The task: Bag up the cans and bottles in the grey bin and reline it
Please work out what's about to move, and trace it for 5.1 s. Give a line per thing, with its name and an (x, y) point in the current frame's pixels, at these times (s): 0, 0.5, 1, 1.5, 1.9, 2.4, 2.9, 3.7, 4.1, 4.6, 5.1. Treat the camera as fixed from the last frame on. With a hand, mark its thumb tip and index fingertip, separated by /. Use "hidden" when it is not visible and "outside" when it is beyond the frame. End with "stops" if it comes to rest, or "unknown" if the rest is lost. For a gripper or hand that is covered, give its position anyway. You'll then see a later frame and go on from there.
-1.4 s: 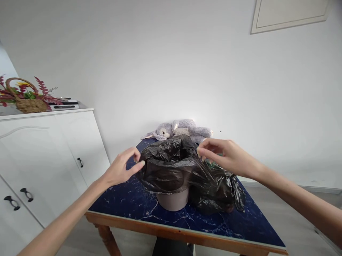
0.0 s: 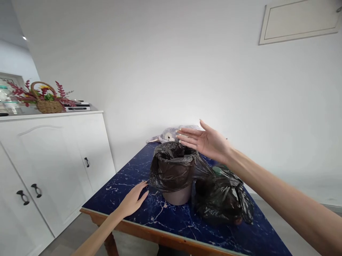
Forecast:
black plastic bin liner: (174, 165) (174, 165) (173, 155) (216, 145) (226, 144) stops
grey bin: (176, 191) (176, 191) (179, 178) (217, 161) (228, 161) stops
black plastic bag with handles: (223, 197) (223, 197) (223, 197) (223, 197) (223, 197) (223, 197) (223, 197) (210, 184) (201, 181) (193, 175) (188, 183)
left hand: (148, 193)/(149, 184) (147, 193)/(149, 184) (148, 193)/(149, 184) (148, 192)/(149, 184) (148, 192)/(150, 183) (152, 197)/(153, 185) (152, 195)/(152, 186) (153, 194)/(154, 187) (190, 169)/(196, 163) (171, 151)/(170, 152) (174, 153)/(174, 157)
right hand: (199, 120)/(181, 129) (201, 120)/(180, 126) (176, 158)/(179, 156) (213, 146)/(217, 143) (256, 166)/(252, 165) (247, 207)/(245, 209) (248, 208)/(245, 208) (232, 206)/(224, 192) (210, 179)/(207, 171) (212, 165)/(217, 172) (199, 146)/(203, 150)

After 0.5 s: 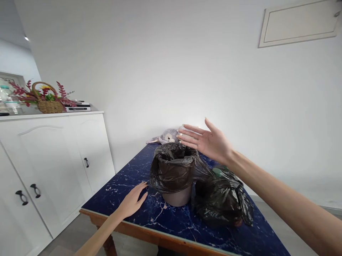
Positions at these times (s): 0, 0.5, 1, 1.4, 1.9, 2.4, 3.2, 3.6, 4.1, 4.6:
black plastic bin liner: (174, 166) (173, 156) (216, 146) (227, 145) stops
grey bin: (176, 193) (179, 179) (217, 162) (228, 162) stops
black plastic bag with handles: (223, 199) (223, 199) (223, 199) (223, 199) (223, 199) (223, 199) (210, 185) (201, 182) (193, 176) (189, 183)
left hand: (147, 194)/(149, 185) (148, 193)/(149, 185) (148, 192)/(149, 185) (148, 192)/(150, 184) (152, 198)/(153, 186) (152, 196)/(152, 186) (153, 195)/(154, 188) (190, 170)/(196, 164) (171, 151)/(170, 153) (175, 153)/(174, 158)
right hand: (201, 122)/(180, 127) (176, 159)/(179, 157) (213, 147)/(217, 144) (256, 167)/(252, 166) (247, 209)/(244, 210) (248, 209)/(245, 209) (232, 208)/(224, 193) (210, 180)/(207, 172) (212, 166)/(217, 173) (199, 147)/(203, 151)

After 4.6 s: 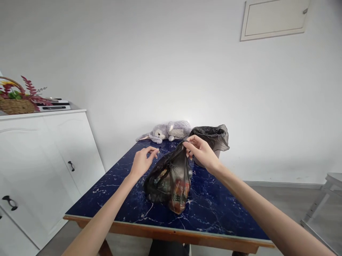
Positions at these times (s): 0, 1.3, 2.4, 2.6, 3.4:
black plastic bag with handles: (170, 179) (162, 176) (155, 181) (154, 182) (164, 201)
left hand: (160, 150)/(160, 154) (140, 133)/(143, 143) (131, 100)/(140, 110) (134, 100)/(143, 110) (150, 156)/(145, 157)
right hand: (182, 142)/(187, 146) (174, 125)/(175, 132) (158, 129)/(158, 120) (151, 137)/(151, 123) (179, 169)/(184, 169)

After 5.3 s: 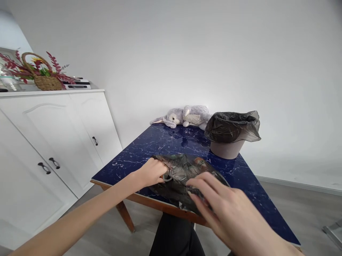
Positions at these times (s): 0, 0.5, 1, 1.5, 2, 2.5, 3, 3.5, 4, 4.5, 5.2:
black plastic bag with handles: (184, 179) (183, 191) (187, 192) (191, 191) (187, 188) (174, 199) (168, 191) (167, 192) (168, 193) (168, 193) (172, 188)
orange can with dark lettering: hidden (130, 146) (128, 157) stops
clear bottle with teal cap: hidden hidden hidden hidden hidden hidden (91, 138) (91, 165) (104, 160) (107, 159) (119, 162)
left hand: (166, 182)/(167, 174) (133, 146)/(130, 141) (133, 154)/(123, 148) (167, 177)/(181, 174) (163, 174)/(175, 165) (175, 166)/(181, 156) (91, 132)/(91, 134) (117, 169)/(121, 167) (124, 169)/(130, 166) (117, 175)/(131, 165) (121, 173)/(99, 165)
right hand: (197, 192)/(189, 186) (187, 184)/(183, 172) (218, 178)/(215, 169) (228, 181)/(227, 179) (227, 181)/(226, 180) (190, 194)/(186, 178) (187, 191)/(184, 177) (187, 192)/(184, 177) (191, 191)/(186, 180) (182, 216)/(172, 209) (190, 211)/(178, 202)

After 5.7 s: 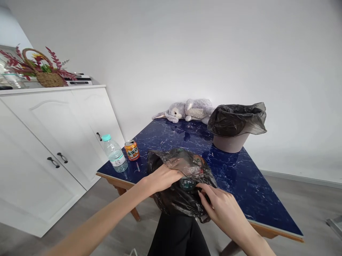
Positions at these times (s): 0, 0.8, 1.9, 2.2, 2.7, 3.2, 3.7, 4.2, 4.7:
black plastic bag with handles: (182, 183) (190, 184) (190, 183) (190, 183) (194, 183) (203, 194) (206, 187) (202, 185) (202, 187)
orange Mirinda can: (199, 163) (199, 163) (199, 163) (199, 163) (203, 164) (213, 175) (179, 180) (146, 151) (144, 148)
clear bottle with teal cap: (187, 178) (158, 135) (142, 136) stops
left hand: (176, 173)/(191, 174) (154, 146)/(162, 128) unknown
right hand: (202, 193)/(196, 188) (213, 179)/(211, 171) (212, 180)/(213, 186) (208, 185)/(202, 184) (203, 163)/(205, 158) (220, 175)/(216, 165) (212, 171)/(208, 165) (218, 182)/(213, 177) (221, 189)/(219, 178)

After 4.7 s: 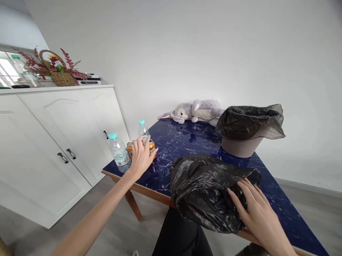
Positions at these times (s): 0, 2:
left hand: (158, 150)/(153, 141) (189, 184)/(183, 171)

